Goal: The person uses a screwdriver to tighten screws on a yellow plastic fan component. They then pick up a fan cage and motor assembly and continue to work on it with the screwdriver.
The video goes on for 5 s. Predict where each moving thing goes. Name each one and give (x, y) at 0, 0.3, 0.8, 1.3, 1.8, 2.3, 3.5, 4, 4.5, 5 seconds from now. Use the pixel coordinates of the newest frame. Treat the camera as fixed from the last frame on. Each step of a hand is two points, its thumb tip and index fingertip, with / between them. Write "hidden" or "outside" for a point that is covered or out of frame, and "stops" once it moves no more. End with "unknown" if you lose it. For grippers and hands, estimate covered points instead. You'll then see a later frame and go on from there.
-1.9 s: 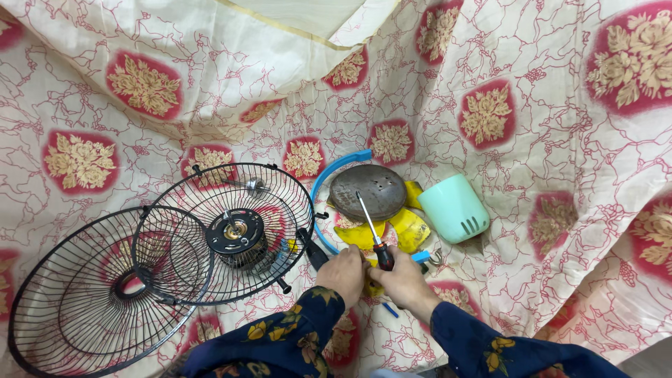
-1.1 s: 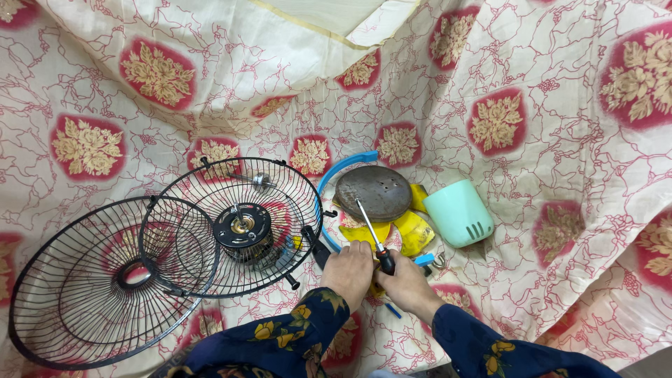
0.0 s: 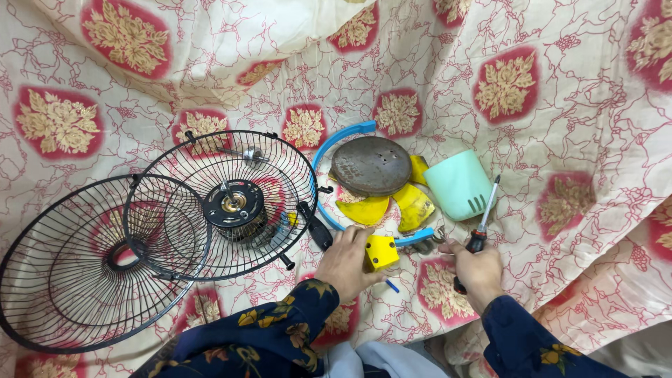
red and black screwdriver: (478, 239) (468, 243) (439, 208) (423, 198) (411, 208) (410, 207) (420, 208) (424, 210) (418, 209) (412, 203)
left hand: (385, 277)/(369, 228) (379, 275)/(371, 230) (384, 273)/(369, 226) (397, 268)/(377, 214) (387, 264)/(388, 228) (391, 268)/(376, 228) stops
right hand: (453, 242)/(456, 244) (445, 246)/(448, 250) (441, 227)/(440, 211) (423, 186)/(437, 162) (406, 200)/(415, 174) (396, 193)/(422, 178) (413, 191)/(430, 173) (419, 186)/(435, 175) (409, 190)/(430, 175) (406, 218)/(388, 176)

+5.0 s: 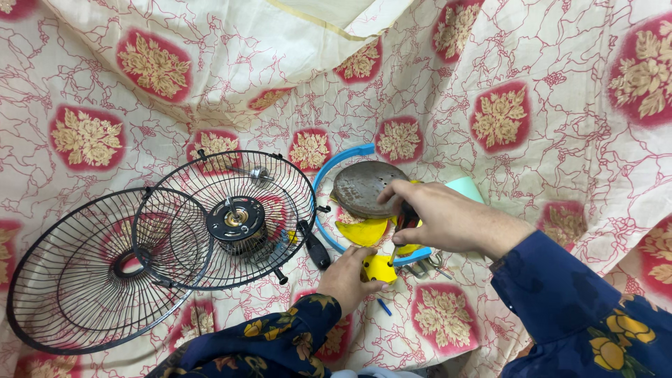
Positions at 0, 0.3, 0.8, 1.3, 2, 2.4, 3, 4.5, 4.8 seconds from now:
red and black screwdriver: (406, 226) (405, 232) (410, 234) (410, 236) (411, 233) (406, 233) (407, 234) (436, 205) (387, 253)
right hand: (399, 241)/(384, 200) (400, 225)/(403, 210) (404, 220)/(414, 210) (399, 219)/(415, 209) (405, 220)/(404, 208) (395, 228)/(407, 205) (395, 218)/(411, 210) (473, 200)/(463, 195) (408, 271)/(396, 256)

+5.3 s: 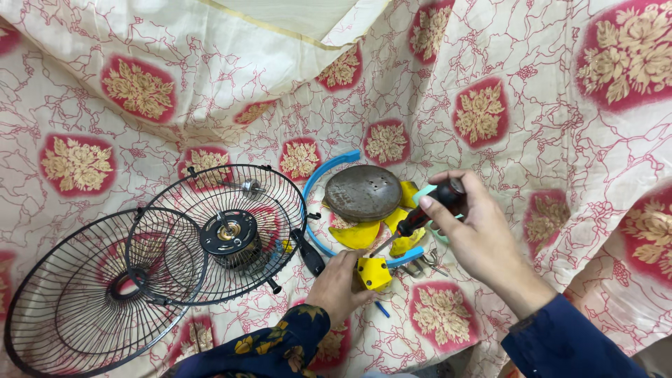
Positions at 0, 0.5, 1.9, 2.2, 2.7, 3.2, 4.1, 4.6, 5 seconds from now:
red and black screwdriver: (414, 220) (395, 243) (382, 245) (383, 250) (380, 259) (386, 253) (386, 257) (380, 252) (384, 251)
left hand: (372, 295)/(360, 249) (371, 290)/(362, 255) (375, 291)/(365, 252) (375, 291)/(366, 251) (376, 294)/(366, 253) (375, 292)/(367, 252) (376, 290)/(374, 259) (379, 277)/(369, 273) (379, 278)/(372, 272)
right hand: (426, 204)/(436, 187) (394, 231)/(404, 211) (373, 259)/(381, 229) (383, 265)/(375, 239) (367, 247)/(386, 223) (388, 266)/(378, 235) (379, 256)/(393, 230) (390, 258)/(372, 242) (373, 238)/(390, 226)

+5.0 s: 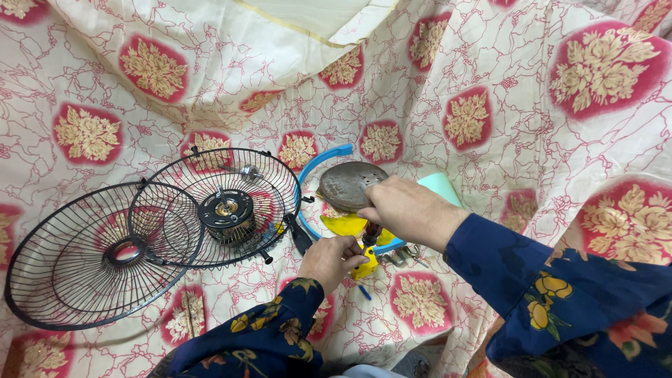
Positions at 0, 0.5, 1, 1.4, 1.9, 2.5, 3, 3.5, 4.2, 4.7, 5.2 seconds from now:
left hand: (364, 260)/(358, 255) (364, 254)/(359, 246) (366, 252)/(361, 245) (367, 252)/(357, 248) (364, 251)/(360, 246) (362, 251)/(361, 242) (364, 254)/(362, 245) (362, 253)/(360, 245) (366, 258)/(356, 248) (365, 253)/(360, 247) (364, 255)/(363, 248)
right hand: (362, 218)/(378, 208) (357, 218)/(372, 202) (378, 229)/(356, 215) (362, 215)/(370, 207) (359, 218)/(367, 206) (360, 232)/(346, 210) (373, 226)/(354, 218) (354, 213)/(372, 199) (364, 231)/(362, 212) (353, 206)/(372, 196) (376, 223)/(353, 207)

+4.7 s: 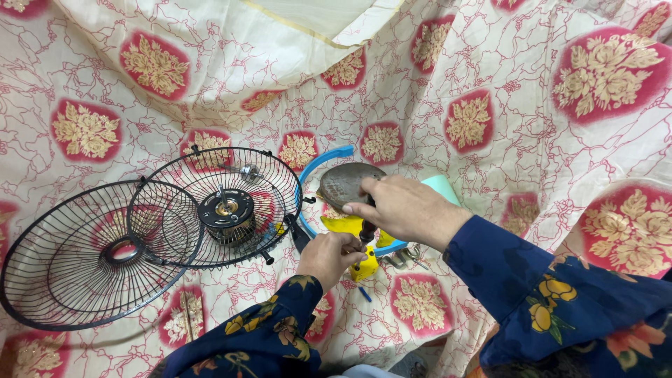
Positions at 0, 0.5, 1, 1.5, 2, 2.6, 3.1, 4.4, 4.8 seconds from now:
red and black screwdriver: (368, 230) (369, 228) (373, 232) (366, 229) (362, 234) (365, 237) (365, 245) (371, 239) (364, 238)
left hand: (363, 257)/(359, 251) (363, 260)/(361, 252) (362, 263)/(364, 256) (360, 261)/(361, 254) (360, 285)/(346, 241) (358, 281)/(347, 245) (358, 284)/(345, 251) stops
right hand: (352, 210)/(371, 200) (375, 228)/(352, 211) (372, 233)/(368, 215) (359, 211)/(377, 201) (363, 234)/(354, 215) (361, 228)/(360, 212) (352, 234)/(372, 217) (364, 229)/(378, 218) (355, 247)/(356, 215)

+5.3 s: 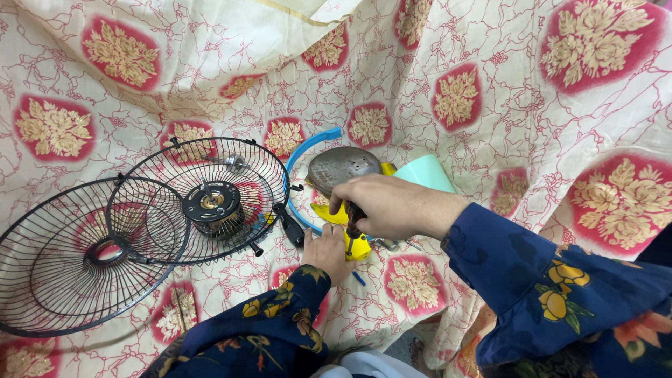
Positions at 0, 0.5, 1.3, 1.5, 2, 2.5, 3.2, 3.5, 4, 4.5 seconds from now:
right hand: (355, 226)/(335, 210) (359, 229)/(345, 213) (349, 228)/(335, 214) (341, 223)/(354, 197) (358, 229)/(342, 200) (367, 225)/(352, 213) (364, 222)/(341, 212) (358, 206)/(378, 199) (350, 233)/(351, 189) (362, 229)/(343, 210)

